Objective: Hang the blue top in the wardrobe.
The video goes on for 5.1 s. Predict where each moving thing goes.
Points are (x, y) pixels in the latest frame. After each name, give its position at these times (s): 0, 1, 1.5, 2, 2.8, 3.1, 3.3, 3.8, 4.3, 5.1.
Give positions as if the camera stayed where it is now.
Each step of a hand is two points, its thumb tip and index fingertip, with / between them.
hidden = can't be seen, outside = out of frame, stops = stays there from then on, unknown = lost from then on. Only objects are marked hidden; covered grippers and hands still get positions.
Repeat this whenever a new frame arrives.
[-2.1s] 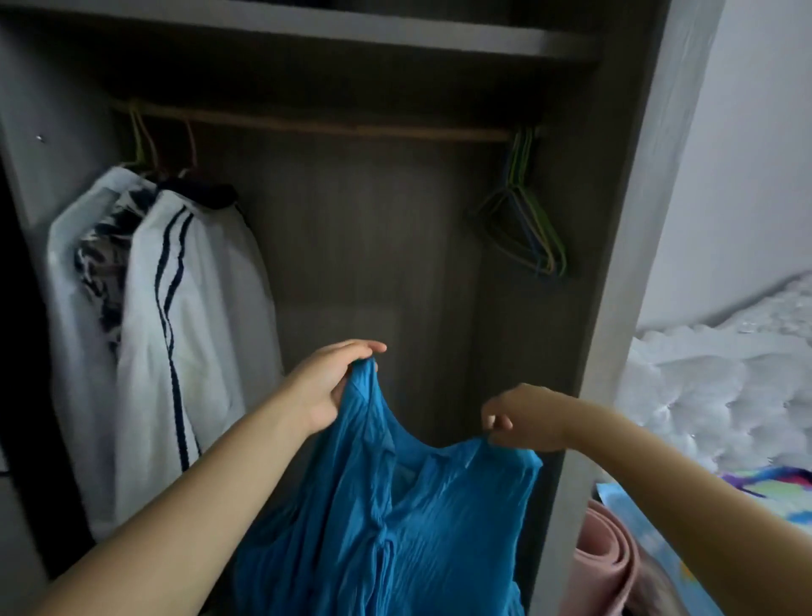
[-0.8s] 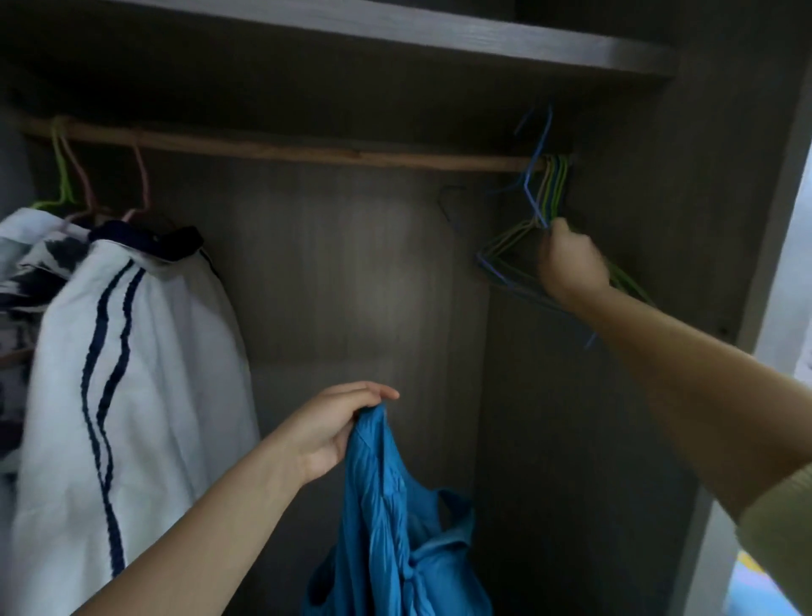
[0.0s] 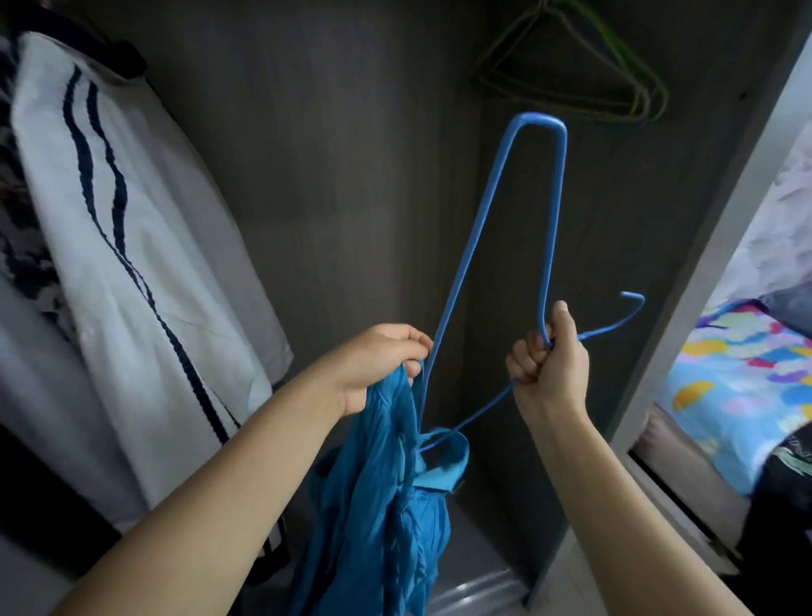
blue top: (378, 514) (503, 558) (556, 598) (587, 580) (553, 506) (489, 419) (417, 339) (230, 177) (226, 246) (226, 246)
blue hanger: (501, 298) (583, 494) (632, 507) (627, 454) (578, 370) (487, 286) (393, 205) outside (169, 58) hidden
left hand: (421, 354)/(433, 354) (417, 388)/(429, 388) (498, 426)/(501, 408) (496, 446)/(501, 425) (471, 334)/(443, 359) (384, 328)/(369, 311) (318, 284)/(327, 277) (44, 52)/(19, 17) (64, 48)/outside (761, 484)/(743, 463)
right hand: (555, 305)/(550, 346) (634, 424)/(622, 478) (615, 445)/(617, 485) (596, 407)/(594, 430) (669, 386)/(636, 390) (518, 267)/(499, 297) (420, 186)/(407, 223) outside (206, 38)/(219, 66) outside

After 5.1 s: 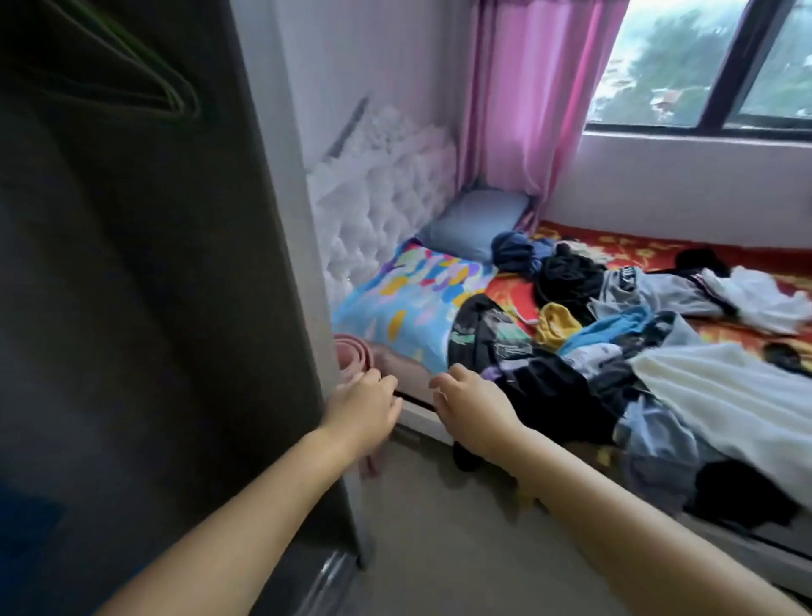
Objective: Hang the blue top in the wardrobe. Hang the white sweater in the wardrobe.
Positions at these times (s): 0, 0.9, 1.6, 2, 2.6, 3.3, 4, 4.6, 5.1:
white fuzzy sweater: (736, 406) (736, 406) (736, 406) (788, 418) (805, 398) (807, 322) outside (676, 547) (457, 519)
left hand: (402, 391)/(395, 379) (662, 399)/(651, 396) (714, 385)/(707, 389) (657, 389)/(673, 378) (696, 361)/(691, 367) (779, 253)/(783, 261) (759, 313)/(771, 315) (496, 536)/(518, 539) (270, 534)/(276, 520)
right hand: (433, 388)/(433, 381) (720, 433)/(715, 437) (782, 417)/(773, 422) (709, 431)/(694, 405) (769, 394)/(771, 396) outside (753, 329)/(770, 328) (575, 375)/(597, 393) (373, 421)/(372, 417)

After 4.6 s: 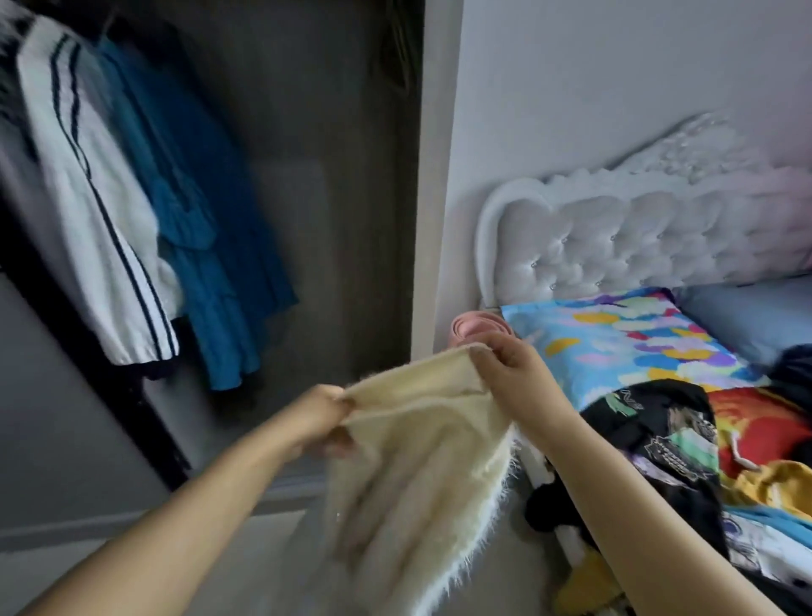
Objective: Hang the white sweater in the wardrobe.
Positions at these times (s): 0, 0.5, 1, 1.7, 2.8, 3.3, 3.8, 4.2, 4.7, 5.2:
white fuzzy sweater: (412, 489) (337, 360) (299, 243) (268, 181) (295, 314) (326, 345) (348, 394) (348, 400) (328, 412) (328, 428)
pink hanger: hidden hidden hidden (377, 52) (357, 186) (344, 308) (358, 337) (348, 358) (341, 374) (332, 363)
left hand: (357, 404)/(366, 418) (280, 302)/(287, 300) (299, 204)/(304, 207) (305, 148)/(291, 142) (315, 259)/(314, 259) (294, 268)/(297, 274) (302, 312)/(304, 311) (307, 310)/(298, 325) (300, 327)/(290, 340) (317, 359)/(319, 364)
right hand: (472, 348)/(457, 357) (367, 305)/(372, 306) (327, 176)/(337, 185) (395, 41)/(402, 39) (394, 186)/(364, 202) (358, 295)/(364, 322) (362, 331)/(364, 352) (350, 352)/(348, 377) (343, 367)/(347, 399) (340, 354)/(334, 376)

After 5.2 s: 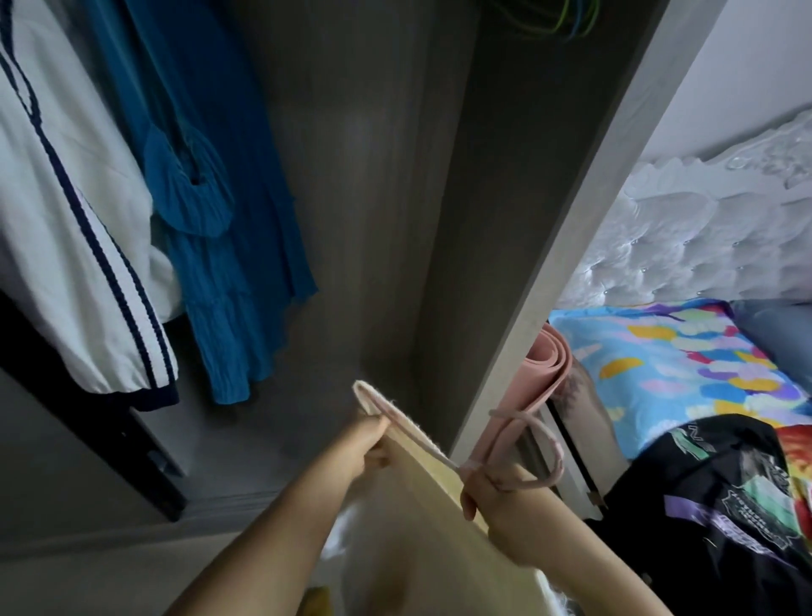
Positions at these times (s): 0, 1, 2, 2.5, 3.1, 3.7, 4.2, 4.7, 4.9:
blue top: (209, 178) (209, 178) (209, 178) (209, 178) (209, 178) (211, 137) (135, 95) outside outside
white fuzzy sweater: (425, 546) (450, 544) (520, 479) (453, 426) (326, 195) outside outside outside outside
pink hanger: (457, 476) (462, 503) (522, 356) (464, 290) (329, 111) outside outside outside outside
left hand: (387, 415)/(384, 415) (364, 357)/(368, 361) (449, 324)/(411, 337) (382, 259)/(347, 278) (318, 135)/(312, 151) outside outside outside (359, 94)/(360, 90)
right hand: (464, 456)/(469, 507) (448, 485)/(454, 513) (503, 333)/(503, 340) (512, 331)/(521, 336) (371, 128)/(366, 160) outside outside outside/(327, 11) (392, 104)/(400, 115)

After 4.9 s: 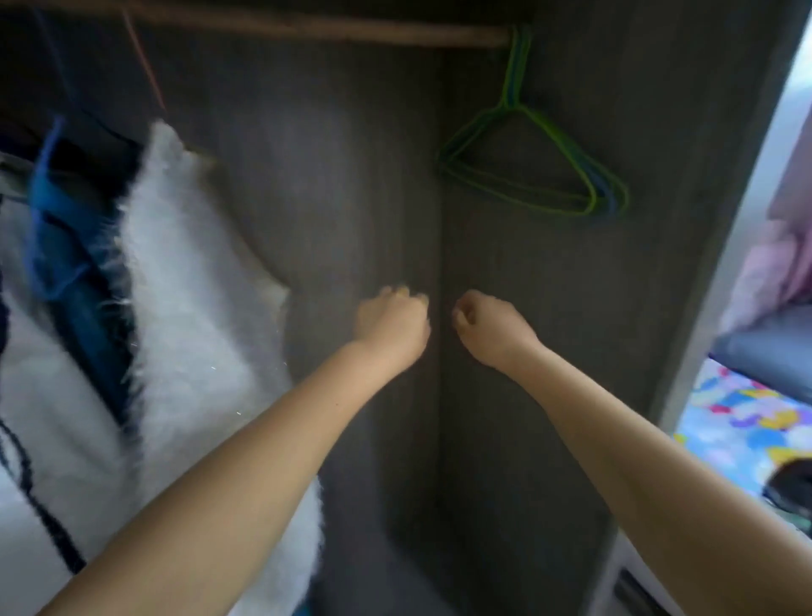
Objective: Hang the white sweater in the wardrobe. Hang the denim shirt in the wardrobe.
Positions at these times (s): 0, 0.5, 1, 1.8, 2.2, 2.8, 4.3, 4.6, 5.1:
left hand: (425, 311)/(417, 302) (688, 611)/(679, 593) outside outside outside outside outside outside outside
right hand: (456, 309)/(459, 313) outside outside outside outside outside unknown

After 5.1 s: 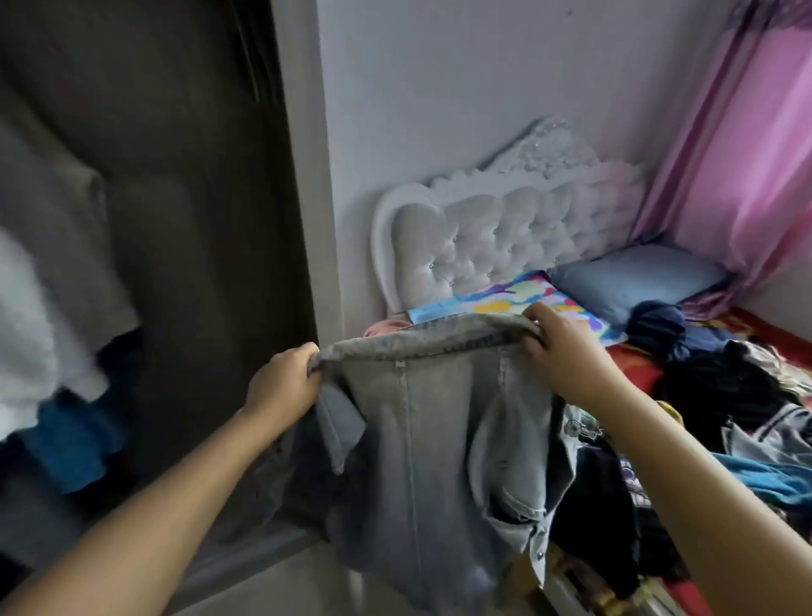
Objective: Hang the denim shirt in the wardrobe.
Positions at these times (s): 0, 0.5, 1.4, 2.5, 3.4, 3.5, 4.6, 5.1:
light denim shirt: (438, 451) (236, 424) (137, 283) (102, 317) (111, 339) (106, 336) (59, 347) (54, 356)
lime green hanger: hidden (192, 53) (160, 41) (167, 222) (136, 296) (131, 291) (41, 201) (11, 208)
left hand: (322, 361)/(309, 375) (141, 324)/(123, 335) (123, 192)/(129, 196) (116, 235)/(112, 238) (137, 296)/(150, 282) (131, 290)/(136, 281) (46, 231)/(42, 241) (4, 235)/(11, 255)
right hand: (519, 333)/(522, 325) (342, 323)/(353, 320) (187, 66)/(188, 50) (203, 199)/(197, 216) (156, 283)/(144, 299) (151, 279)/(143, 295) (144, 385)/(155, 367) (192, 328)/(191, 318)

